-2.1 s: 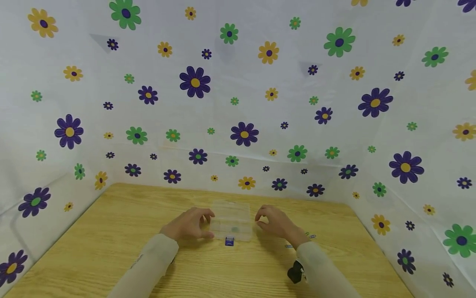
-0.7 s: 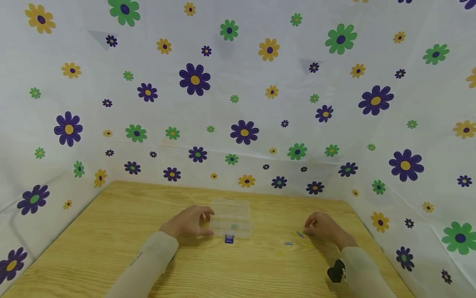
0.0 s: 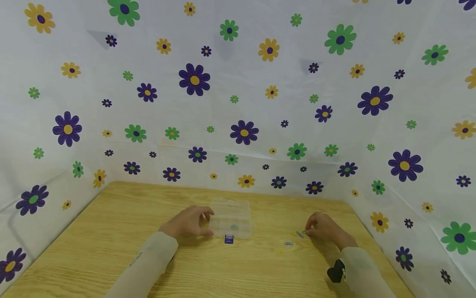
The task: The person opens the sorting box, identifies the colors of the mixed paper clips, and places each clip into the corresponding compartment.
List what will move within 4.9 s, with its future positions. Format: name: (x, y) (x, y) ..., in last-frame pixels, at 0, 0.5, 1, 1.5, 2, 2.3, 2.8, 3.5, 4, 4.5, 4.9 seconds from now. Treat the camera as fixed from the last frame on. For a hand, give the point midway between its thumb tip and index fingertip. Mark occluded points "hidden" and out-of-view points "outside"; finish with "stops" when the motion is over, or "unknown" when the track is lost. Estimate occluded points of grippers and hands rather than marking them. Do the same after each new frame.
green paper clip: (304, 232) (304, 232) (303, 231) (301, 229) (286, 224) (277, 224) (267, 222) (257, 223) (250, 223) (244, 224) (239, 222)
right hand: (306, 229) (307, 229) (308, 230) (305, 227) (289, 223) (280, 222) (271, 221) (263, 222) (256, 222) (250, 222) (246, 221)

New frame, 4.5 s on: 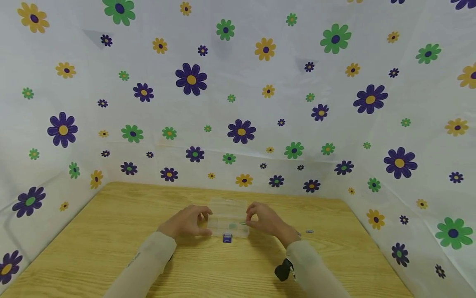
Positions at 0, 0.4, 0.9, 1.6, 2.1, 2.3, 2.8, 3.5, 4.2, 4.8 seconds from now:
green paper clip: (242, 223) (237, 222) (233, 223) (233, 226) hidden hidden hidden hidden hidden hidden
right hand: (248, 221) (243, 220) (239, 220) (240, 218) (252, 219) (258, 221) (272, 226) (283, 231) (287, 231) (292, 229)

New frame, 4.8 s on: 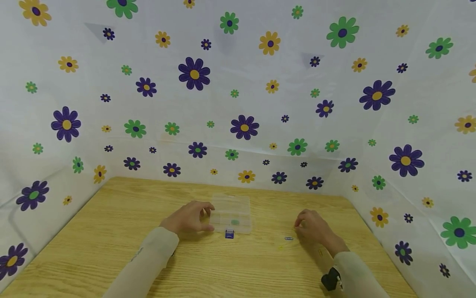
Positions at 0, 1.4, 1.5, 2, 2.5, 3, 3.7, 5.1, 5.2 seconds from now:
yellow paper clip: (293, 229) (284, 225) (281, 223) (272, 220) (262, 218) (249, 217) (246, 221) hidden hidden
right hand: (295, 226) (287, 221) (285, 221) (275, 217) (265, 214) (253, 213) (249, 216) (269, 225) (271, 227)

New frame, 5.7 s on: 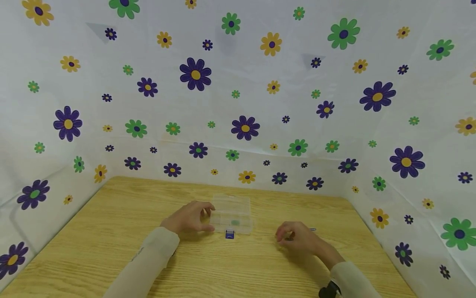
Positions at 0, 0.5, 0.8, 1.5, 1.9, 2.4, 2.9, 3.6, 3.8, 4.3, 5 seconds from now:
yellow paper clip: (282, 246) (282, 246) (282, 245) (273, 232) (265, 225) (256, 218) (250, 217) (247, 220) hidden hidden hidden
right hand: (278, 240) (281, 243) (281, 243) (274, 229) (268, 221) (258, 214) (253, 214) (251, 215) (252, 215) (262, 217) (267, 220)

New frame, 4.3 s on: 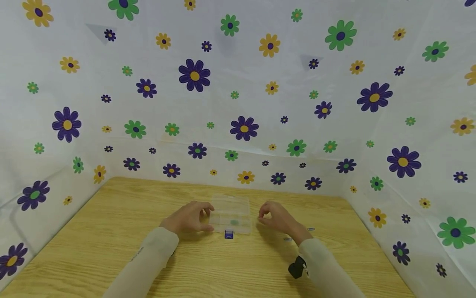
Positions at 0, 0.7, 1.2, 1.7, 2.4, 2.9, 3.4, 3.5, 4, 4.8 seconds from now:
right hand: (261, 217) (266, 220) (270, 220) (280, 223) (289, 233) (288, 236) (288, 236) (288, 236) (288, 233) (282, 229)

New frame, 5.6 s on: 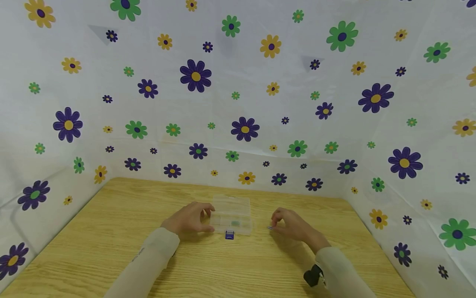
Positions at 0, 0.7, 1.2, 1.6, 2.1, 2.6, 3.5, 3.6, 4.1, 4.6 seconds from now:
blue paper clip: (271, 228) (260, 223) (251, 223) (246, 225) (245, 232) stops
right hand: (272, 226) (263, 222) (255, 222) (251, 223) (255, 220) (278, 218) (297, 228) stops

